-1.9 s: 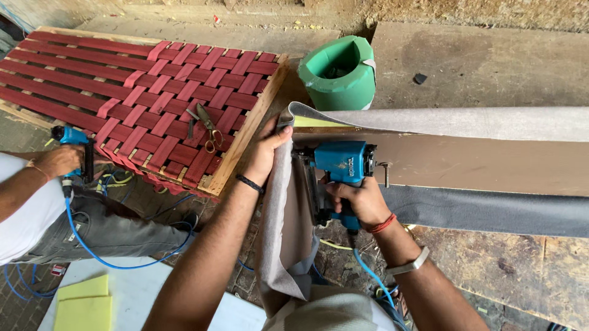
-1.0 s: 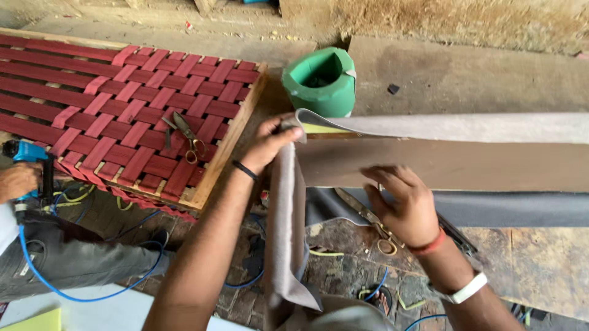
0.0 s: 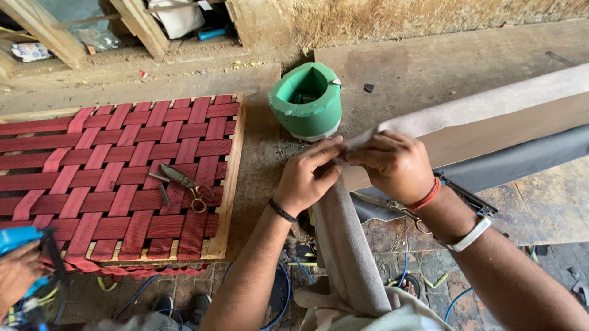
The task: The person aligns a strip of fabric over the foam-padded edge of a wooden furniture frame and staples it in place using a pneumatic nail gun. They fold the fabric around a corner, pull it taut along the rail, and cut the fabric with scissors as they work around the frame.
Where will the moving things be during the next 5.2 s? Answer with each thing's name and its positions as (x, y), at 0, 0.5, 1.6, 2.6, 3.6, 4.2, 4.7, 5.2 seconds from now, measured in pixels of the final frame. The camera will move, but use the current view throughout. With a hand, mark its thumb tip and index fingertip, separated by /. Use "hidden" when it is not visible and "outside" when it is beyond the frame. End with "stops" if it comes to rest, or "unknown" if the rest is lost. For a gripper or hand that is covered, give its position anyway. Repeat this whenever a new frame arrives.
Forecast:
blue pneumatic staple gun: (463, 197) (463, 197) (430, 193) (361, 203) (349, 201) (431, 227) (485, 207) (493, 202)
light grey upholstery fabric strip: (433, 120) (423, 126) (408, 115) (424, 115) (426, 114) (460, 111) (510, 94) (447, 107)
left hand: (338, 169)/(340, 149) (338, 163)/(338, 139) (310, 159)/(307, 142) (322, 159)/(317, 147) (314, 148)/(321, 136) (322, 149)/(325, 145) (364, 154)/(336, 128) (359, 132)/(349, 122)
right hand: (365, 157)/(349, 158) (355, 174)/(344, 170) (415, 213)/(426, 198) (345, 226)/(348, 209) (339, 223)/(339, 191) (429, 247)/(431, 220) (446, 205)/(451, 191) (397, 115)/(380, 134)

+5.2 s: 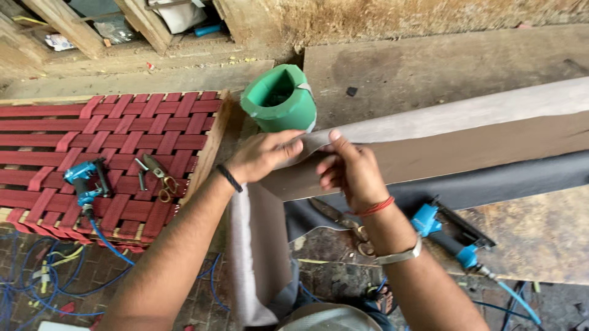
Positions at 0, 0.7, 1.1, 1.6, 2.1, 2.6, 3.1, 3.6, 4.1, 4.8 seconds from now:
blue pneumatic staple gun: (446, 234) (446, 234) (446, 234) (454, 241) (391, 226) (355, 207) (327, 209) (305, 215) (290, 214) (352, 211)
light grey upholstery fabric strip: (396, 127) (394, 138) (398, 139) (422, 134) (436, 127) (439, 126) (411, 133) (407, 136) (394, 139) (418, 135)
left hand: (298, 146)/(302, 133) (323, 154)/(337, 136) (334, 169)/(332, 141) (334, 169)/(323, 148) (338, 164)/(327, 144) (322, 168)/(334, 135) (295, 171)/(321, 136) (286, 172)/(324, 137) (282, 160)/(315, 143) (294, 162)/(311, 142)
right hand: (337, 132)/(323, 150) (345, 160)/(344, 184) (343, 167)/(336, 185) (417, 247)/(459, 224) (377, 242)/(380, 235) (341, 220)/(347, 211) (317, 224)/(322, 221) (297, 228)/(305, 227) (292, 237)/(299, 224) (341, 226)/(347, 231)

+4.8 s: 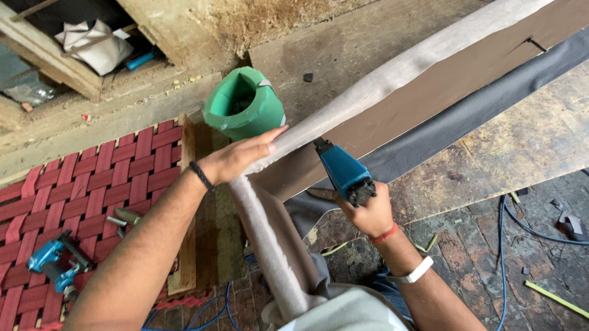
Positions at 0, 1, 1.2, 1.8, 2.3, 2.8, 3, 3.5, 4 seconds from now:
blue pneumatic staple gun: (345, 174) (452, 160) (452, 160) (452, 160) (452, 160) (443, 161) (419, 154) (404, 139) (382, 148)
light grey upholstery fabric strip: (377, 85) (413, 55) (405, 61) (418, 71) (431, 59) (434, 58) (440, 52) (440, 49) (426, 56)
left hand: (275, 149)/(282, 127) (297, 99)/(295, 123) (312, 111)/(316, 126) (379, 109)/(381, 75) (364, 115)/(351, 100) (368, 113)/(357, 89) (366, 113)/(354, 95) (352, 116)/(350, 90) (321, 138)/(337, 94)
right hand: (339, 195)/(345, 197) (386, 95)/(368, 103) (361, 78)/(366, 107) (400, 109)/(397, 128) (375, 125)/(370, 136) (429, 169)/(456, 161) (408, 171)/(414, 153) (384, 164)/(385, 146) (363, 171)/(367, 158)

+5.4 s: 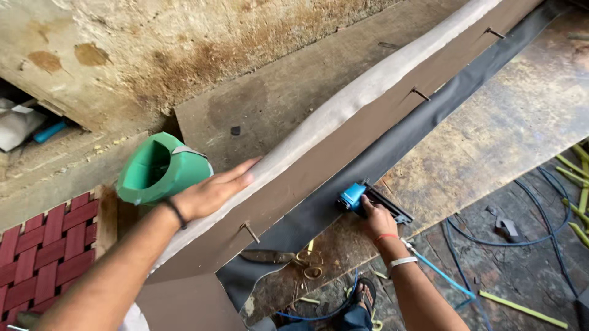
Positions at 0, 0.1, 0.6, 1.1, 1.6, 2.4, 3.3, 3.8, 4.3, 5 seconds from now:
blue pneumatic staple gun: (370, 202) (375, 202) (387, 206) (387, 206) (376, 208) (368, 169) (338, 187) (326, 144) (308, 81) (305, 83)
light grey upholstery fabric strip: (345, 103) (352, 98) (374, 90) (388, 88) (379, 88) (377, 85) (366, 92) (427, 67) stops
left hand: (248, 177)/(255, 161) (269, 157)/(270, 148) (298, 135)/(306, 146) (331, 146)/(349, 118) (330, 139)/(324, 109) (326, 135)/(323, 100) (290, 164)/(302, 114) (292, 178)/(275, 127) (254, 159)/(251, 146) (258, 165)/(253, 144)
right hand: (360, 214)/(357, 193) (352, 195)/(353, 179) (354, 117)/(350, 139) (356, 144)/(352, 162) (348, 210)/(367, 194) (359, 180)/(362, 162) (327, 195)/(327, 181) (319, 153)/(302, 143) (308, 78)/(300, 78) (299, 89)/(297, 97)

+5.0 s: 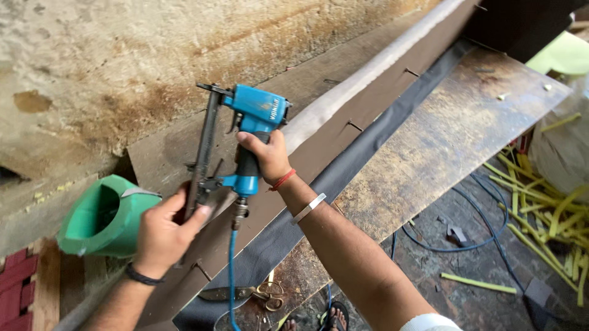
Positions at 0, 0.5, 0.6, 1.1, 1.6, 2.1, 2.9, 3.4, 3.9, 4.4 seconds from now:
blue pneumatic staple gun: (243, 131) (428, 196) (464, 205) (582, 203) outside (570, 134) (567, 86) (504, 111) (460, 176) (402, 207)
strip of metal staples: (484, 71) (484, 71) (484, 71) (484, 71) (484, 71) (484, 80) (567, 65) (542, 89) hidden hidden
left hand: (206, 207)/(200, 188) (362, 226)/(366, 195) (396, 231)/(401, 200) (518, 221)/(506, 209) (480, 160)/(476, 160) (478, 102)/(479, 94) (530, 95)/(527, 91) (508, 119)/(499, 111) (461, 202)/(456, 185) (417, 235)/(400, 224)
right hand: (240, 134)/(241, 141) (440, 191)/(432, 179) (478, 200)/(469, 190) outside/(585, 187) outside outside/(575, 116) (575, 77)/(561, 81) (492, 115)/(476, 123) (447, 174)/(434, 181) (391, 204)/(380, 213)

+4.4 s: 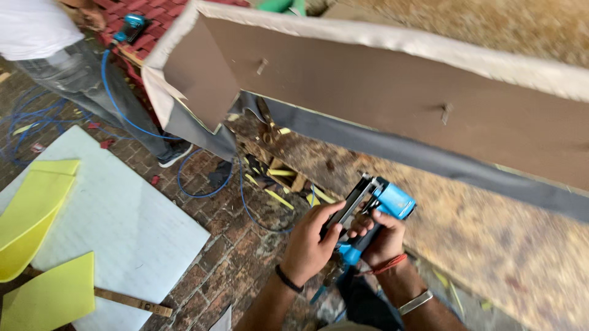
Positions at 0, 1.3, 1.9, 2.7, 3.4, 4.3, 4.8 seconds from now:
blue pneumatic staple gun: (371, 213) (310, 138) (354, 147) (371, 192) (354, 188) (354, 188) (355, 176)
light grey upholstery fabric strip: (405, 42) (405, 42) (405, 42) (405, 42) (415, 91) (441, 95) (447, 90)
left hand: (339, 224)/(341, 200) (280, 140)/(289, 119) (299, 130)/(314, 142) (331, 94)/(338, 94) (370, 85)/(372, 103) (366, 99)/(405, 77) (373, 92)/(403, 71)
right hand: (376, 212)/(364, 207) (323, 152)/(321, 150) (360, 154)/(355, 158) (359, 191)/(376, 183) (399, 84)/(380, 101) (368, 148)/(371, 157) (346, 194)/(368, 189)

